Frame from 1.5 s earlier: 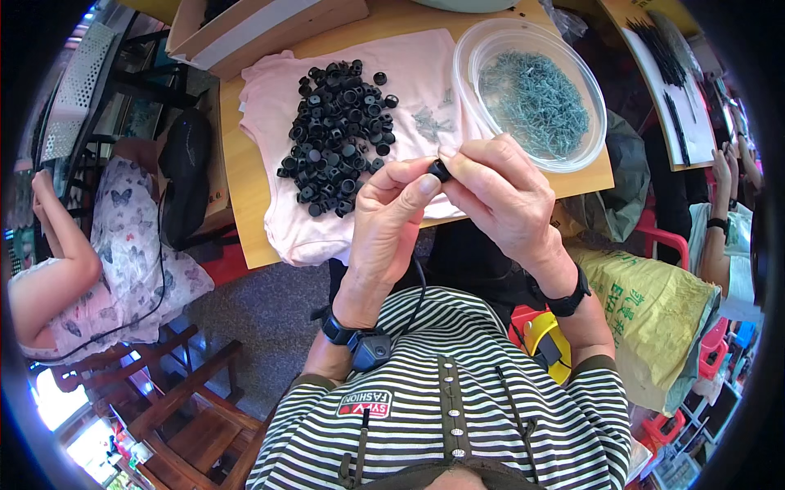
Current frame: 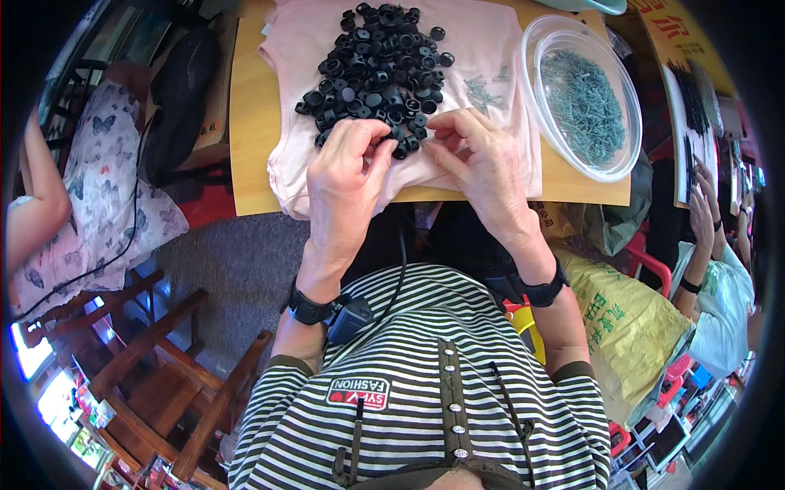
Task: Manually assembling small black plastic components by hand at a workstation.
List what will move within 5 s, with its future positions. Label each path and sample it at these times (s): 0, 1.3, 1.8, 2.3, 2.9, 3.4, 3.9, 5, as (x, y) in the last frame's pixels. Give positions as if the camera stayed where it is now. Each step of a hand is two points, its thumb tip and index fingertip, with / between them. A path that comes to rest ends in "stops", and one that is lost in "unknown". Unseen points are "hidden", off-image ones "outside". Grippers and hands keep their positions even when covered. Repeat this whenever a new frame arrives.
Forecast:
small black plastic insert: hidden hidden (433, 123) (456, 134) (482, 133) (487, 131) stops
left hand: (392, 144)/(386, 131) (386, 133)/(384, 116) (424, 138)/(423, 117) (449, 148)/(462, 117) (462, 111)/(465, 101) (465, 111)/(469, 104) stops
right hand: (434, 145)/(440, 127) (394, 122)/(404, 121) (441, 122)/(445, 126) (470, 142)/(456, 135) (485, 149)/(490, 136) (486, 146)/(490, 130) (495, 141)/(490, 129) (492, 148)/(491, 135)

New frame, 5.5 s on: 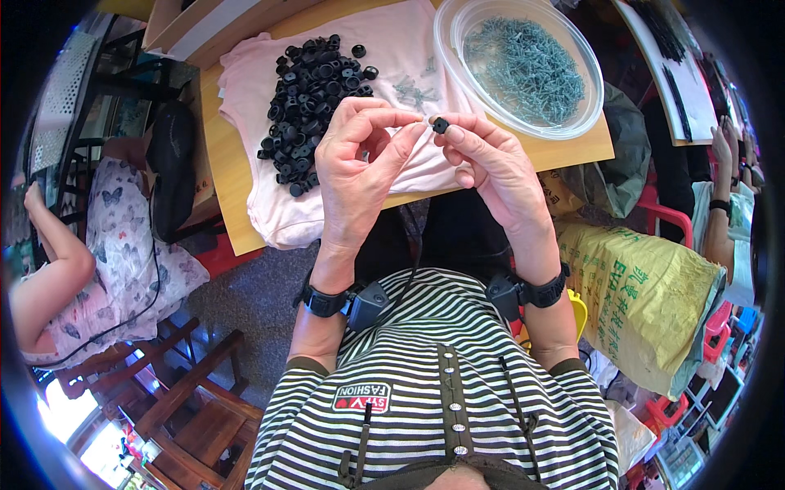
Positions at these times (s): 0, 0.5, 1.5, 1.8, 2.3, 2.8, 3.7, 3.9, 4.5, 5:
small black plastic insert: (440, 125) (433, 135) (417, 150) (433, 135) (431, 138) (402, 146) (405, 153) (402, 151) (404, 153) (414, 145)
round black plastic cap: hidden hidden (405, 158) (401, 146) (403, 156) (371, 151) (392, 158) (390, 156) (396, 158) (406, 150)
tiny metal spring: (428, 120) (425, 134) hidden hidden (417, 143) (389, 151) hidden hidden hidden hidden
left hand: (416, 133)/(412, 121) (417, 146)/(414, 134) (412, 169)/(405, 144) (401, 163)/(386, 133) (400, 172)/(393, 146) (363, 166)/(357, 135) (384, 177)/(373, 144) (383, 177)/(372, 145) (388, 178)/(385, 149) (402, 172)/(393, 146)
right hand: (457, 132)/(437, 120) (448, 142)/(432, 132) (427, 163)/(416, 144) (451, 139)/(430, 125) (453, 141)/(426, 129) (415, 158)/(410, 139) (416, 171)/(413, 143) (416, 169)/(411, 143) (423, 169)/(416, 144) (430, 156)/(424, 134)

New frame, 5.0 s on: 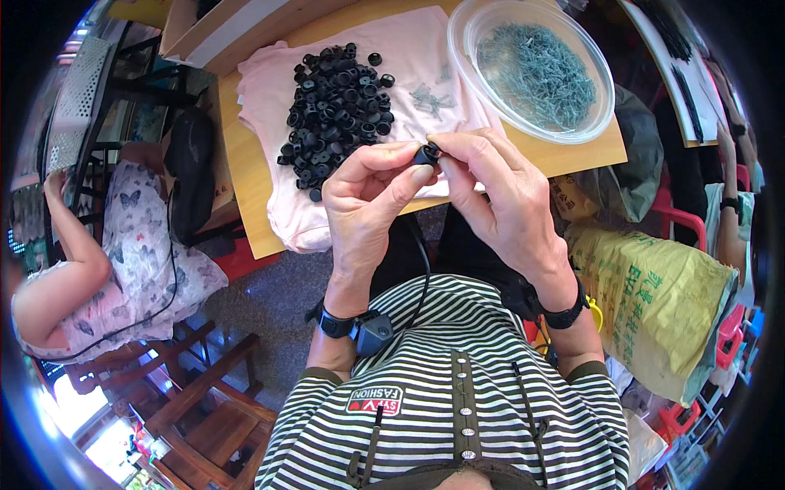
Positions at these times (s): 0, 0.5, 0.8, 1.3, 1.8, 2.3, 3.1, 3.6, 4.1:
small black plastic insert: (432, 151) (436, 156) (423, 134) (424, 132) (432, 130) (424, 118) hidden hidden hidden
round black plastic cap: (424, 156) (433, 161) (420, 141) (420, 136) (429, 135) (420, 121) hidden hidden hidden
left hand: (420, 177)/(411, 152) (429, 178)/(416, 162) (413, 158)/(404, 144) (419, 155)/(405, 137) (426, 150)/(412, 138) (410, 136)/(405, 120) (321, 140)/(335, 125) (318, 204)/(312, 193) (333, 199)/(321, 183)
right hand: (447, 162)/(441, 140) (445, 169)/(440, 142) (437, 158)/(438, 132) (438, 153)/(435, 122) (445, 148)/(436, 120) (436, 143)/(436, 107) outside (417, 143)/(416, 130) (348, 195)/(344, 186)

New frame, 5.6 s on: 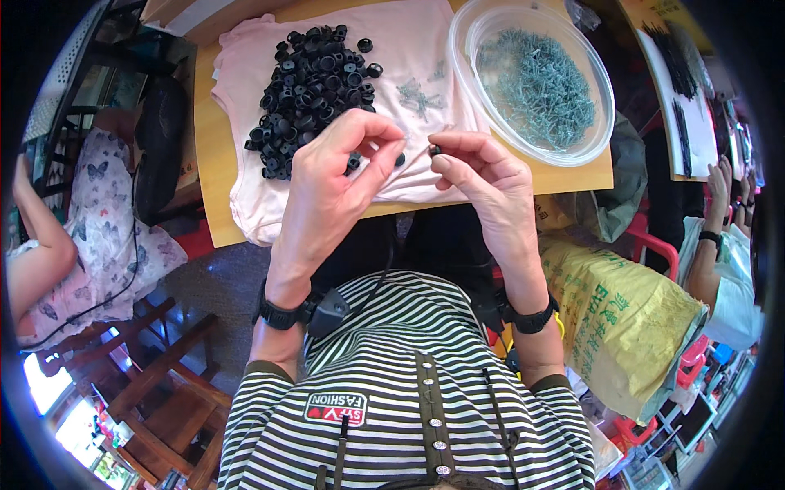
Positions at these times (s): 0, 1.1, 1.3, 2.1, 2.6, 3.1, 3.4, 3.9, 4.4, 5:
small black plastic insert: (434, 151) (422, 185) (426, 184) (463, 159) (465, 168) (435, 150) (443, 141) (411, 155) (427, 156) (439, 158)
round black plastic cap: (399, 159) (399, 159) (399, 159) (397, 157) (396, 146) (397, 150) (399, 148) (387, 153) (414, 155) (417, 154)
tiny metal spring: (406, 138) (418, 183) (420, 191) (454, 162) (455, 164) (421, 153) (427, 144) (398, 155) hidden hidden
left hand: (395, 153)/(393, 142) (401, 200)/(409, 186) (406, 199)/(416, 183) (394, 170)/(399, 151) (389, 168)/(382, 124) (386, 167)/(382, 129) (390, 162)/(388, 121) (370, 173)/(371, 128) (400, 176)/(396, 134) (402, 172)/(398, 131)
right hand: (441, 163)/(434, 141) (435, 193)/(419, 174) (441, 189)/(424, 173) (483, 166)/(463, 144) (470, 189)/(466, 149) (447, 169)/(440, 136) (461, 153)/(442, 126) (427, 172)/(426, 136) (438, 180)/(440, 145) (445, 179)/(455, 145)

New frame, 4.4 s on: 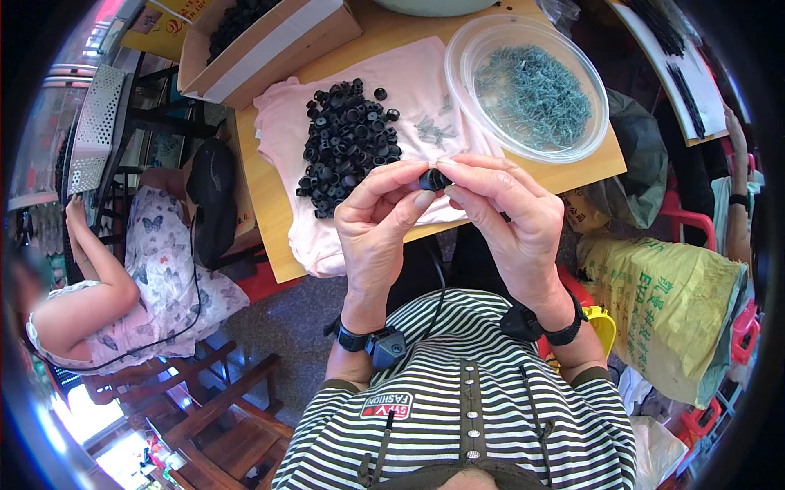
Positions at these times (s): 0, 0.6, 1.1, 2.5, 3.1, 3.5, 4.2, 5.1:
round black plastic cap: (430, 180) (433, 178) (444, 175) (448, 175) hidden hidden hidden hidden
left hand: (424, 199)/(415, 166) (425, 195)/(416, 164) (436, 194)/(430, 162) (440, 192)/(434, 171) (329, 202)/(335, 191) (323, 209)/(327, 198) (350, 213)/(352, 205) (379, 194)/(374, 184)
right hand: (454, 196)/(448, 168) (460, 194)/(460, 165) (464, 192)/(459, 165) (457, 192)/(453, 171) outside (397, 176)/(394, 165) (379, 193)/(381, 179) (431, 181)/(437, 174)

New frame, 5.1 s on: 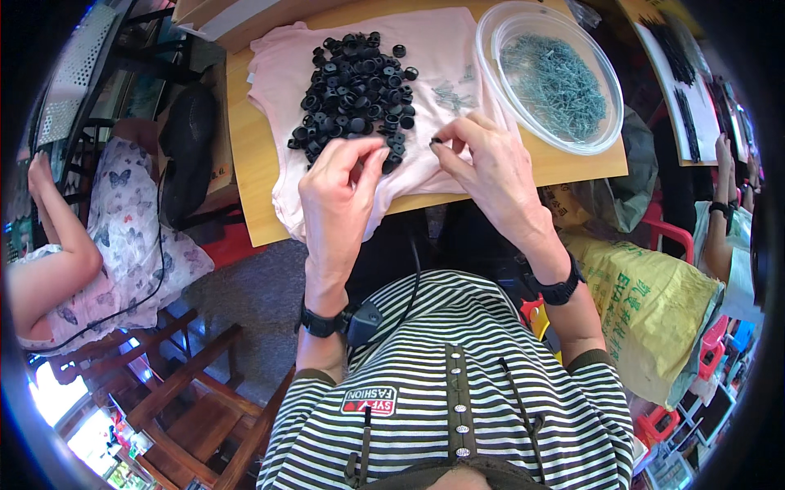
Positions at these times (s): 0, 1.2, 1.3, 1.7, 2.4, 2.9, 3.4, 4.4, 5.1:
small black plastic insert: (435, 142) (448, 145) (447, 144) (444, 148) (448, 143) (444, 156) (465, 150) (476, 150) (482, 148)
round black plastic cap: hidden hidden hidden hidden hidden hidden (380, 154) (443, 156) (451, 159)
tiny metal spring: hidden hidden hidden (414, 134) (436, 143) (437, 161) (456, 152) (460, 151) (468, 150)
left hand: (384, 156)/(381, 145) (424, 119)/(428, 105) (416, 123)/(420, 105) (409, 141)/(409, 128) (425, 157)/(422, 141) (427, 171)/(427, 156) (407, 142)/(396, 117) (445, 174)/(439, 142) (448, 179)/(441, 145)
right hand: (442, 149)/(448, 144) (453, 156)/(456, 145) (454, 149)/(456, 141) (451, 153)/(450, 144) (470, 142)/(444, 135) (461, 159)/(442, 148) (474, 156)/(462, 144) (492, 158)/(475, 135) (501, 154)/(480, 134)

